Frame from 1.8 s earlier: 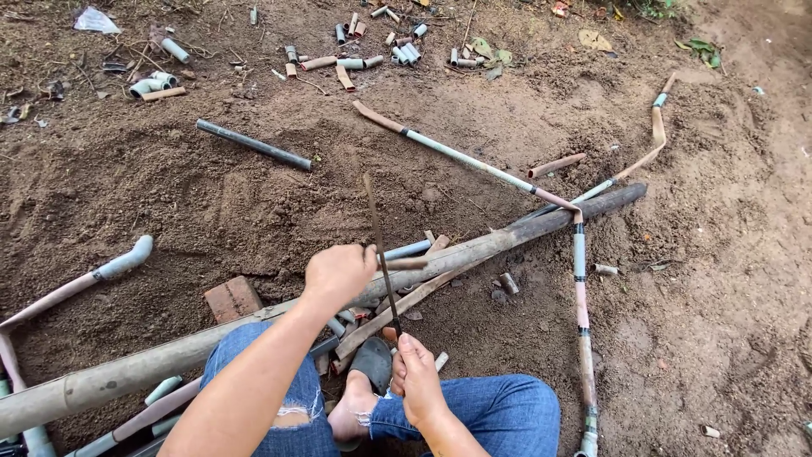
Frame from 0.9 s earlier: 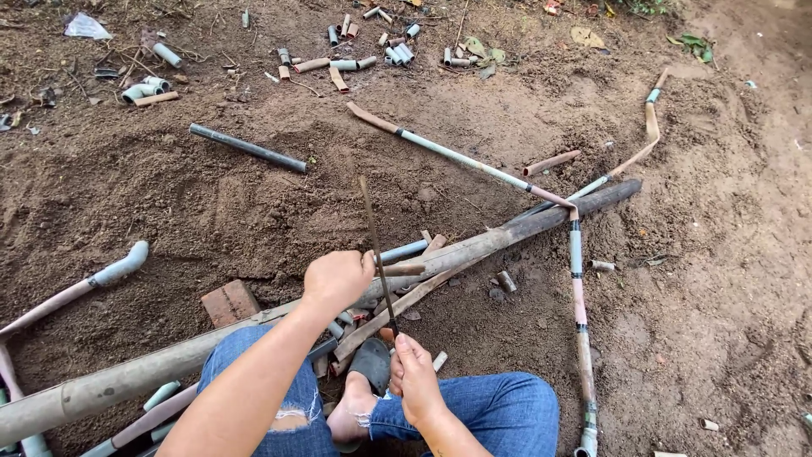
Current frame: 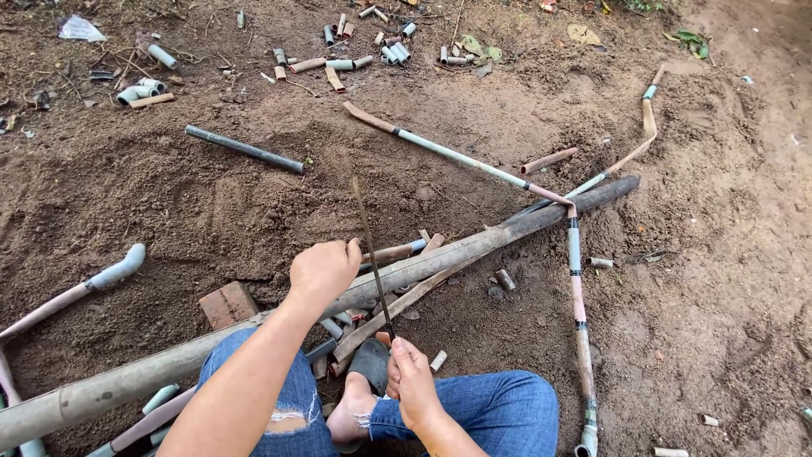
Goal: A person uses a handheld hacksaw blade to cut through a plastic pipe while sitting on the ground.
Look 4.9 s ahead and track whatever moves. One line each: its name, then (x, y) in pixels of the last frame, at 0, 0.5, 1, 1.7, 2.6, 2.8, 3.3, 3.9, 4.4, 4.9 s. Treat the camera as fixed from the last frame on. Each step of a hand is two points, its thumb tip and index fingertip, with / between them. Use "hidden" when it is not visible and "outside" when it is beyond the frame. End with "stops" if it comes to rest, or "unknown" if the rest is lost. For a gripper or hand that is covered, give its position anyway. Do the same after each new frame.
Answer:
short brownish plastic pipe: (368, 258) (373, 262) (376, 270) (381, 275) (379, 271) (372, 263) (387, 278) (376, 269) stops
left hand: (351, 243)/(338, 270) (358, 240)/(343, 272) (363, 249)/(347, 280) (369, 258)/(352, 281) (364, 254)/(348, 279) (357, 247)/(344, 270) (376, 263)/(357, 284) (361, 250)/(348, 277) (364, 248)/(350, 276) (363, 254)/(349, 278)

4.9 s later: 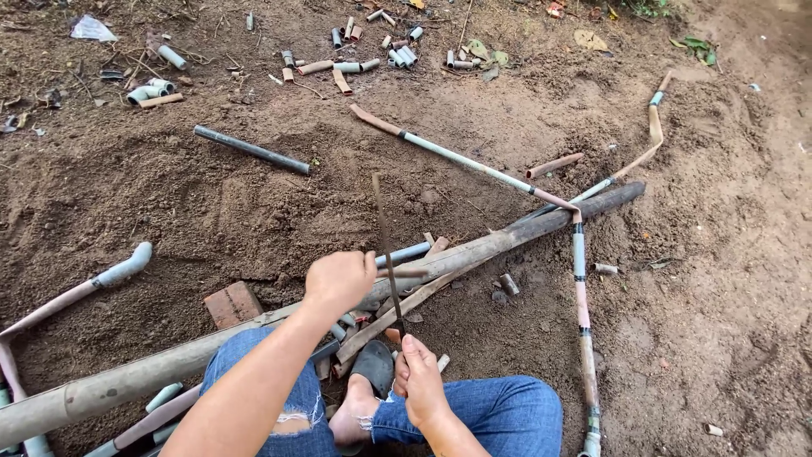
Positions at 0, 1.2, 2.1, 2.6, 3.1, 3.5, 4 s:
right hand: (409, 336)/(387, 332) (411, 338)/(388, 334) (413, 336)/(392, 331) (418, 332)/(396, 329) (416, 320)/(395, 322) (410, 314)/(389, 318) (411, 311)/(389, 316)

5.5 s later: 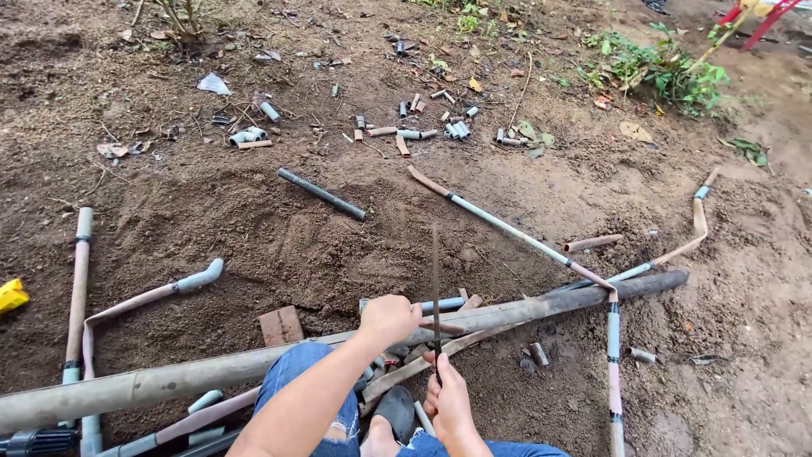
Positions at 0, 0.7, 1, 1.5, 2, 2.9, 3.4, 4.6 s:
hacksaw blade with black handle: (436, 297) (428, 303) (430, 309) (436, 301) (432, 312) (417, 296) (429, 302) (430, 300)
short brownish plastic pipe: (425, 324) (416, 316) (417, 319) (422, 330) (416, 320) (399, 307) (396, 306) (410, 318)
left hand: (414, 307)/(398, 321) (405, 299)/(390, 314) (407, 302)/(392, 317) (413, 317)/(394, 332) (409, 305)/(391, 325) (395, 292)/(382, 314) (392, 292)/(379, 315) (396, 305)/(383, 320)
right hand: (446, 356)/(425, 356) (441, 371)/(421, 371) (443, 377)/(422, 377) (443, 372)/(423, 374) (442, 381)/(424, 384) (425, 381)/(416, 381) (422, 384)/(421, 394) (433, 369)/(418, 365)

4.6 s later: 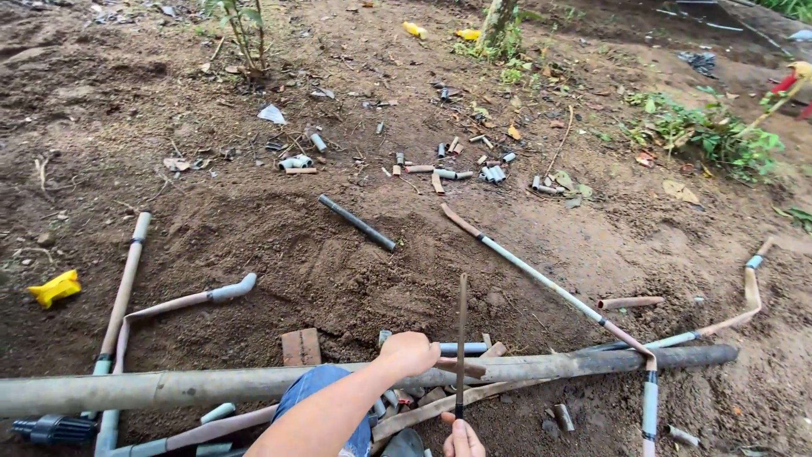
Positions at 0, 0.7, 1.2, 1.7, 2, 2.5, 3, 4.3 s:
hacksaw blade with black handle: (462, 348) (455, 348) (445, 371) (451, 355) (454, 358) (451, 366) (456, 356) (460, 369)
short brownish plastic pipe: (444, 363) (448, 345) (440, 345) (446, 364) (446, 360) (440, 360) (442, 355) (444, 373)
left hand: (432, 348)/(417, 361) (437, 325)/(425, 343) (431, 331)/(420, 342) (439, 345)/(424, 362) (438, 343)/(423, 359) (427, 351)/(418, 351) (431, 334)/(417, 353) (434, 358)/(418, 370)
right hand: (459, 422)/(443, 416) (461, 426)/(442, 426) (456, 445)/outside (452, 441)/(437, 455) (454, 435)/(438, 448) (454, 432)/(432, 439) (459, 432)/(435, 438) (464, 442)/(437, 446)

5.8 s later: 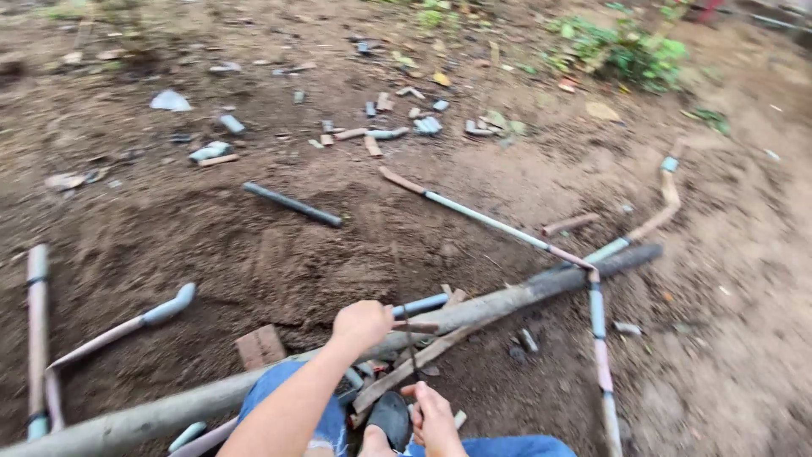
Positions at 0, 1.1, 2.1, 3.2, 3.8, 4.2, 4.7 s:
hacksaw blade with black handle: (409, 325) (406, 315) (401, 312) (410, 308) (407, 312) (405, 313) (412, 319)
short brownish plastic pipe: (397, 326) (402, 341) (395, 320) (408, 341) (410, 342) (398, 325) (406, 341)
left hand: (388, 311)/(374, 326) (392, 323)/(377, 342) (384, 306)/(371, 324) (399, 322)/(383, 336) (399, 324)/(382, 340) (388, 306)/(372, 327) (396, 322)/(378, 343)

